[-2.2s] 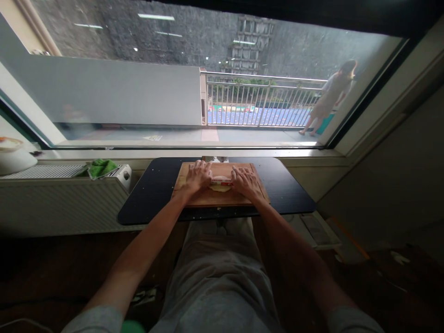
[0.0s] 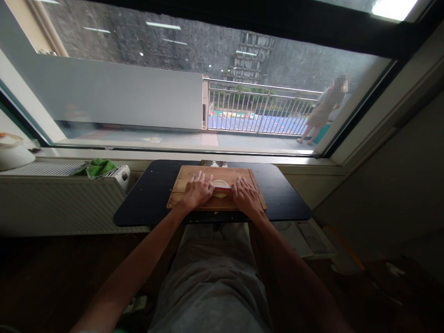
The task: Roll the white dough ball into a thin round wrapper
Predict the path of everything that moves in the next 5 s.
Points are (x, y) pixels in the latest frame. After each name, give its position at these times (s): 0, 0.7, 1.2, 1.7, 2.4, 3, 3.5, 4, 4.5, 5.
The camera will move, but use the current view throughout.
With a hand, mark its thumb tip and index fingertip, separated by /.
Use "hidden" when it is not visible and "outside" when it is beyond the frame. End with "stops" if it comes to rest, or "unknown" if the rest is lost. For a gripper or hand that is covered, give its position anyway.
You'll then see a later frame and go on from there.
wooden rolling pin: (221, 191) (220, 186) (220, 180) stops
left hand: (211, 183)/(212, 177) (210, 177)/(210, 167) (210, 171)/(210, 163) (217, 174)/(214, 171) stops
right hand: (233, 186)/(235, 177) (233, 183)/(230, 175) (228, 169)/(228, 164) (229, 167)/(225, 164) (226, 188)/(226, 191) (223, 187)/(226, 188) (225, 184)/(225, 186) (227, 184)/(222, 184) (229, 181)/(227, 184) (228, 181)/(224, 181)

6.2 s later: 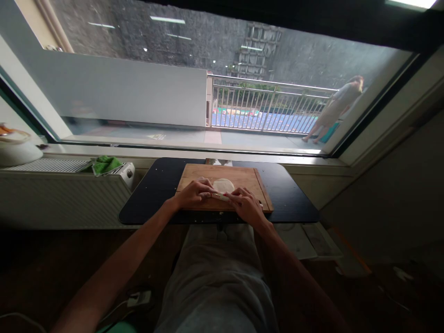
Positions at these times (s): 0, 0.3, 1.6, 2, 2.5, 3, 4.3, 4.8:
wooden rolling pin: (222, 197) (223, 197) (240, 174) (238, 174) (246, 163) (236, 176) (231, 175) (235, 175)
white dough piece: (223, 187) (223, 187) (226, 192) (225, 193) (228, 175) (226, 191) stops
left hand: (212, 193)/(219, 193) (212, 193)/(219, 193) (229, 190)/(223, 183) (229, 195)/(222, 186) (233, 179)/(229, 175) (209, 163)/(208, 169) (226, 186)/(225, 186) (229, 186)/(229, 187)
right hand: (229, 200)/(222, 193) (228, 198)/(223, 193) (246, 183)/(244, 176) (245, 184)/(243, 177) (252, 177)/(251, 168) (244, 184)/(242, 178) (231, 183)/(226, 183) unknown

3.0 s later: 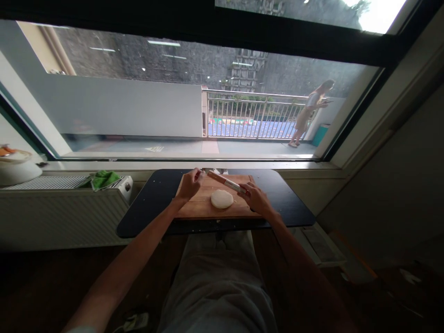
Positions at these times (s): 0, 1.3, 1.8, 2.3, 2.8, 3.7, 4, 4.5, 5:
white dough piece: (222, 199) (222, 199) (222, 199) (221, 199) (220, 187) (220, 189) (221, 191) (218, 190) (221, 188)
left hand: (204, 172)/(203, 178) (222, 194)/(221, 194) (224, 194)/(224, 195) (221, 195)/(215, 192) (217, 181)/(218, 177) (218, 180)/(219, 178) (220, 183)/(221, 182) (215, 181)/(217, 179) (221, 186)/(218, 182)
right hand: (239, 191)/(236, 185) (227, 191)/(222, 191) unknown

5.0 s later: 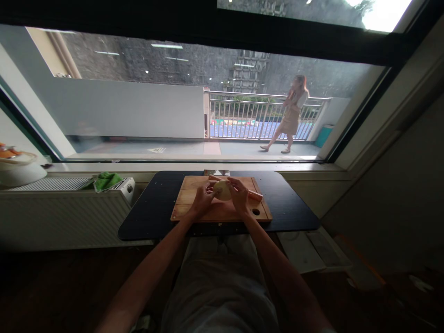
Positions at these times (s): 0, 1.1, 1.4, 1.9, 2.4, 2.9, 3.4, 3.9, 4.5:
left hand: (223, 188)/(220, 184) (220, 188)/(222, 185) (220, 187)/(222, 186) (222, 188)/(222, 188) (222, 188)/(221, 186) (218, 185)/(217, 182) stops
right hand: (227, 181)/(225, 179) (222, 186)/(219, 184) (221, 185)/(220, 184) (224, 183)/(222, 184) (225, 182)/(222, 185) (223, 183)/(220, 185) (221, 186)/(220, 185) (219, 190)/(219, 187) (226, 182)/(225, 176)

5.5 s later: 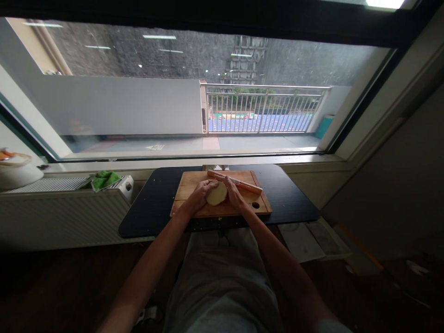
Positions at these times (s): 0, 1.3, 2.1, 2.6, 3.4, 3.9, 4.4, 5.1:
left hand: (220, 183)/(221, 184) (219, 184)/(221, 184) (213, 176)/(215, 176) (217, 179)/(220, 179) (219, 181)/(222, 182) (219, 182)/(222, 182) (215, 176)/(215, 177) (218, 178)/(221, 177)

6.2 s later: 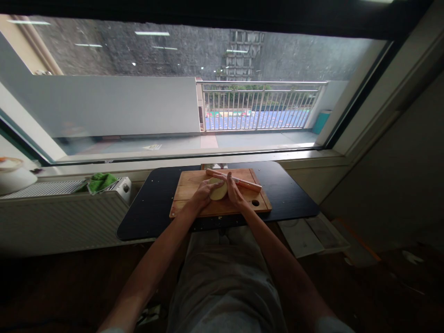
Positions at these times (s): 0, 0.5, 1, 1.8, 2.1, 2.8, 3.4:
left hand: (224, 182)/(223, 180) (219, 177)/(222, 178) (215, 172)/(216, 175) (216, 174)/(215, 175) (217, 175)/(216, 176) (221, 179)/(220, 179) (215, 177)/(215, 179)

